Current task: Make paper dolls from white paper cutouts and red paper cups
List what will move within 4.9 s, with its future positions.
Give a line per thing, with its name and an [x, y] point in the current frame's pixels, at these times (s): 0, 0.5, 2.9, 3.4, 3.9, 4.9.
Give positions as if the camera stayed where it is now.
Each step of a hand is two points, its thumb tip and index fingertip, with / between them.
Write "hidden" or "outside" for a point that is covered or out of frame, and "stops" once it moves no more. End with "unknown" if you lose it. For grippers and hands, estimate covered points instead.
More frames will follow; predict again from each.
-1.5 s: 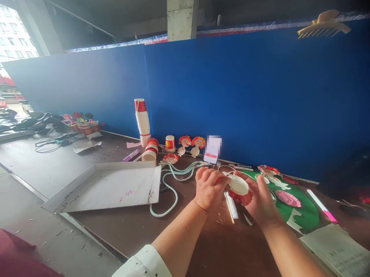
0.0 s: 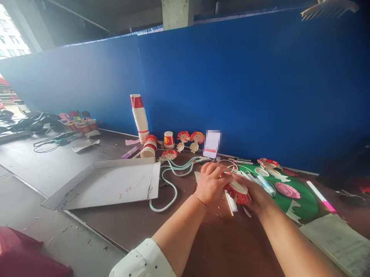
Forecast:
paper doll with red fringed cup head: [238, 190] [233, 180] hidden [222, 180] stops
white glue stick: [232, 203] [232, 203] [234, 171] [228, 176] [225, 177] [223, 179]
right hand: [233, 173]/[229, 173] [236, 170]/[237, 166] [232, 172]/[247, 158] [225, 176]/[230, 171] [225, 178]/[227, 172] [225, 178]/[225, 171]

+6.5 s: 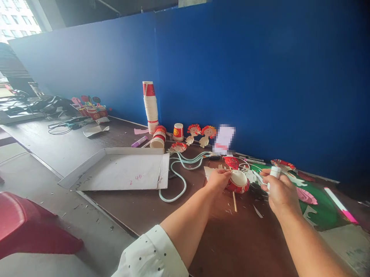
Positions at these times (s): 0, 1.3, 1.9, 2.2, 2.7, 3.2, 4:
paper doll with red fringed cup head: [236, 177] [239, 181] [239, 182] [241, 182] [237, 180] [234, 177] [256, 166]
white glue stick: [273, 178] [259, 178] [255, 178] [257, 178] [259, 175] [255, 180] [264, 184]
left hand: [234, 172]/[235, 173] [243, 168]/[238, 178] [246, 178]/[236, 181] [247, 181]/[238, 181] [241, 173]/[234, 178] [234, 169]/[233, 171] [228, 158]/[230, 170]
right hand: [263, 173]/[262, 171] [245, 177]/[246, 175] [242, 176]/[245, 176] [243, 178]/[248, 176] [246, 174]/[247, 173] [246, 182]/[241, 168] [260, 167]/[262, 168]

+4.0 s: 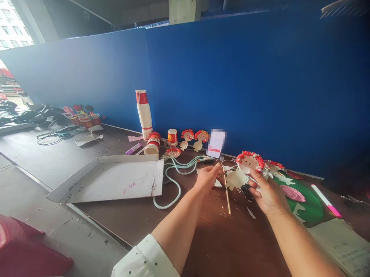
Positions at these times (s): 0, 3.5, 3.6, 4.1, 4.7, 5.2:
paper doll with red fringed cup head: [245, 168] [227, 175] [227, 175] [224, 178] [223, 178] [221, 180]
white glue stick: [254, 185] [242, 178] [242, 178] [238, 180] [239, 181] [236, 182]
right hand: [249, 169]/[251, 170] [230, 175]/[231, 173] [230, 176]/[231, 173] [227, 178]/[228, 174] stops

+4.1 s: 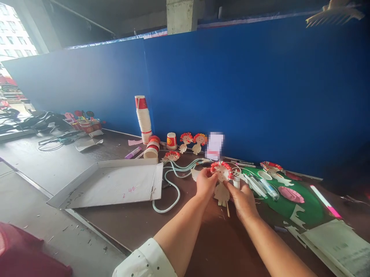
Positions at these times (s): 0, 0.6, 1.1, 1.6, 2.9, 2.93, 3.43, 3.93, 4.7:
paper doll with red fringed cup head: [222, 180] [222, 181] [220, 183] [221, 183] [220, 187] [220, 187] [220, 186] [227, 178] [221, 181]
left hand: [219, 173]/[216, 171] [220, 173]/[214, 167] [212, 173]/[209, 167] [211, 171]/[208, 165] [214, 168]/[214, 164] [214, 168]/[215, 164] [213, 164]/[211, 161] [225, 177]/[220, 169] [214, 171]/[214, 168]

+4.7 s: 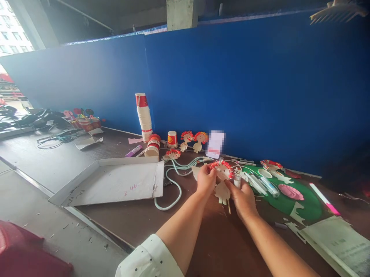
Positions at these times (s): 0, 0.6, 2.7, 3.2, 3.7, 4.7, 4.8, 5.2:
paper doll with red fringed cup head: [222, 178] [229, 176] [218, 170] [195, 143] [182, 138] [191, 142] stops
right hand: [226, 179]/[227, 176] [231, 177]/[232, 174] [236, 176]/[234, 173] unknown

